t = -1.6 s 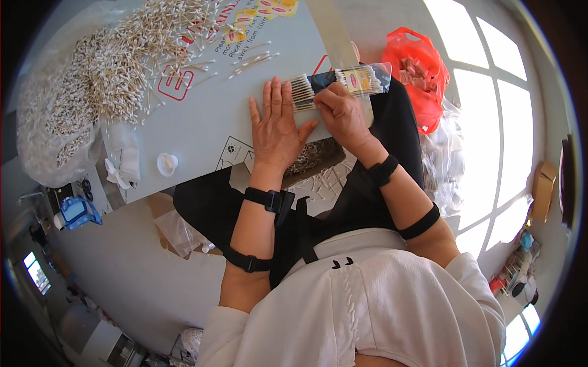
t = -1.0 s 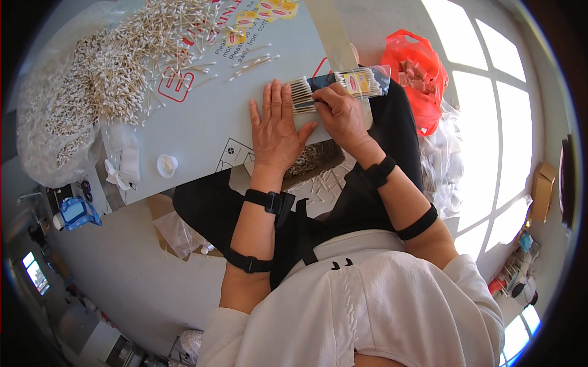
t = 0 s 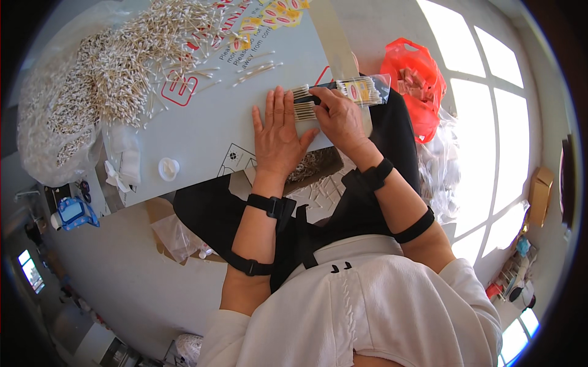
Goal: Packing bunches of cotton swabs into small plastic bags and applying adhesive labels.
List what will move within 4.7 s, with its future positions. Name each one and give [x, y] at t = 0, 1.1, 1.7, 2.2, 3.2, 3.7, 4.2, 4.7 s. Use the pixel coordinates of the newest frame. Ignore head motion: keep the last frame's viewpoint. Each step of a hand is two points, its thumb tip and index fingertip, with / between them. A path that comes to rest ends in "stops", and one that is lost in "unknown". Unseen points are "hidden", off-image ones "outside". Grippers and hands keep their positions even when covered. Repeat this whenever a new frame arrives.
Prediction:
left hand: [312, 129]/[287, 92] [311, 126]/[288, 91] [311, 125]/[288, 91] [286, 123]/[252, 96] [287, 119]/[264, 94] [294, 122]/[284, 96] [300, 122]/[287, 99] [301, 111]/[287, 90]
right hand: [318, 106]/[314, 95] [316, 110]/[308, 87] [309, 114]/[302, 84] [306, 128]/[301, 89] [306, 131]/[302, 88] unknown

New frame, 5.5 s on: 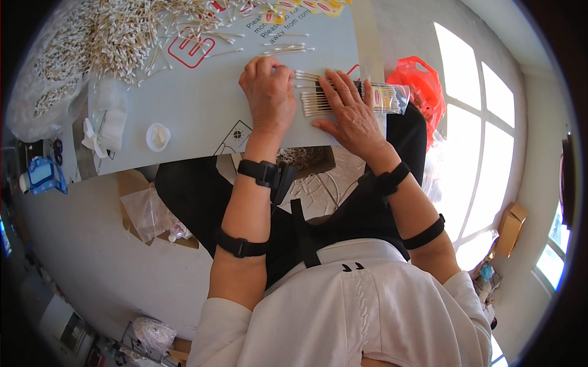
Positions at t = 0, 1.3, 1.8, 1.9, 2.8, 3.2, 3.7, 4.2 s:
left hand: [289, 83]/[292, 76] [287, 79]/[288, 75] [282, 82]/[291, 76] [281, 81]/[291, 73] [295, 88]/[296, 66] [321, 107]/[309, 68] [325, 118]/[315, 79] [327, 118]/[314, 78]

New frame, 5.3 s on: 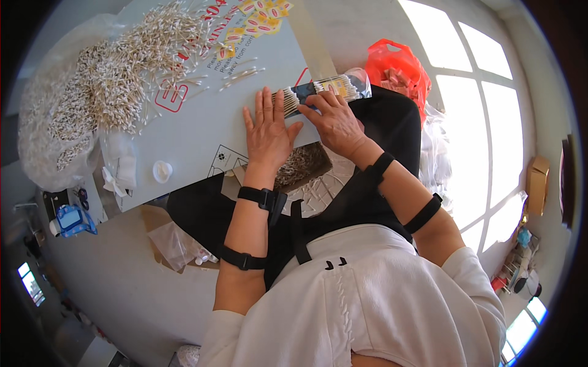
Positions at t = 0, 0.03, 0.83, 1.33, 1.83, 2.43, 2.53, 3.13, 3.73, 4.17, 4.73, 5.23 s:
small clear plastic swab bag with yellow label: [345, 87] [345, 87] [345, 87] [350, 88] [337, 91] [334, 93] [334, 93] [328, 93] stops
bunch of cotton swabs: [288, 101] [288, 101] [288, 102] hidden hidden hidden [313, 95] stops
flat dark card: [304, 93] [304, 93] [304, 93] [304, 93] [311, 95] [290, 97] stops
right hand: [318, 121]/[301, 106] [317, 120]/[301, 106] [302, 103]/[302, 103] [311, 92]/[309, 83] [332, 93]/[332, 70] [329, 94]/[331, 70] [329, 94]/[331, 70] [329, 93]/[330, 72] [327, 94]/[325, 78] [327, 94]/[323, 80] [338, 79]/[334, 69] [336, 81]/[332, 77]

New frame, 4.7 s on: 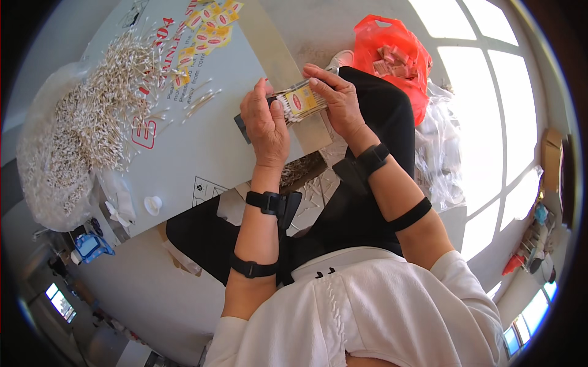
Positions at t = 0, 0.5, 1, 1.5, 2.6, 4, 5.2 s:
small clear plastic swab bag with yellow label: [300, 100] [301, 102] [297, 104] [298, 104] [303, 101] [316, 95] [316, 95]
bunch of cotton swabs: [280, 107] [284, 108] [278, 112] [290, 107] [299, 102] hidden hidden
bunch of cotton swabs: [200, 102] [200, 102] [200, 102] [200, 102] [200, 102] [205, 100] [218, 111]
left hand: [277, 102]/[262, 79] [276, 97]/[267, 77] [253, 99]/[242, 81] [265, 90]/[258, 69] [264, 90]/[263, 66] [195, 120]/[188, 114] [217, 126]/[213, 125]
right hand: [311, 80]/[306, 68] [308, 82]/[303, 79] [306, 84]/[300, 79] [306, 83]/[301, 81] [323, 78]/[307, 68] [229, 91]/[227, 84] [238, 100]/[237, 98]

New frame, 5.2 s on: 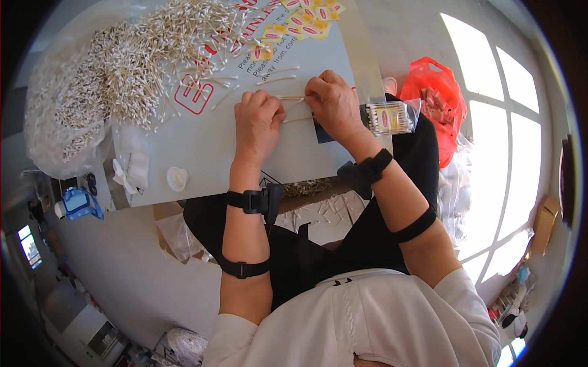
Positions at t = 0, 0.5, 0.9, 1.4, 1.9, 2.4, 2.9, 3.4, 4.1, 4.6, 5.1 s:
bunch of cotton swabs: [292, 100] [294, 107] [288, 116] [292, 119] [289, 110] [289, 109] [300, 111] stops
left hand: [280, 115]/[278, 112] [278, 90]/[275, 77] [228, 105]/[224, 97] [235, 82]/[232, 76] [251, 62]/[248, 56] [242, 68]/[236, 65] [285, 102]/[287, 93] [283, 121]/[265, 99] [270, 102]/[268, 98] [275, 120]/[275, 117] [287, 147]/[288, 145]
right hand: [311, 96]/[311, 95] [307, 115]/[310, 103] [308, 128]/[309, 115] [309, 129]/[311, 117] [308, 127]/[311, 118] [308, 128]/[313, 118] [316, 120]/[317, 115] [326, 102]/[323, 84] [328, 112]/[327, 100] [323, 119]/[325, 107] [331, 113]/[328, 106]

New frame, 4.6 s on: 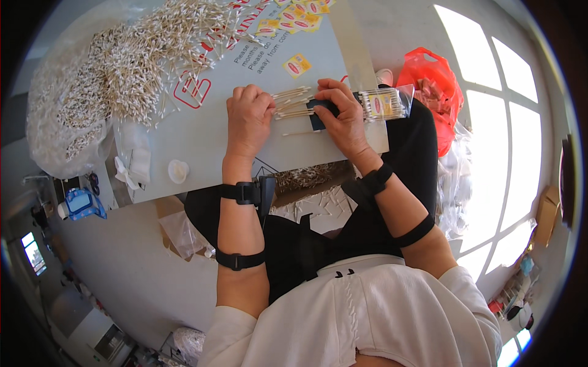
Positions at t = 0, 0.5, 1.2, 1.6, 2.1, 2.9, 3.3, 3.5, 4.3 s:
bunch of cotton swabs: [292, 105] [294, 103] [299, 107] [296, 108] [310, 113] stops
left hand: [271, 111]/[271, 107] [284, 136]/[285, 134] [286, 127]/[288, 119] [269, 92]/[257, 75] [290, 96]/[283, 80] [293, 106]/[276, 80] [295, 112]/[277, 83] [232, 105]/[220, 97] [271, 94]/[269, 93]
right hand: [318, 108]/[319, 96] [325, 102]/[322, 95] [326, 97]/[322, 90] [312, 79]/[307, 68] [324, 84]/[317, 76] [339, 89]/[325, 77] [341, 88]/[326, 76] [347, 87]/[332, 77] [347, 85]/[332, 77]

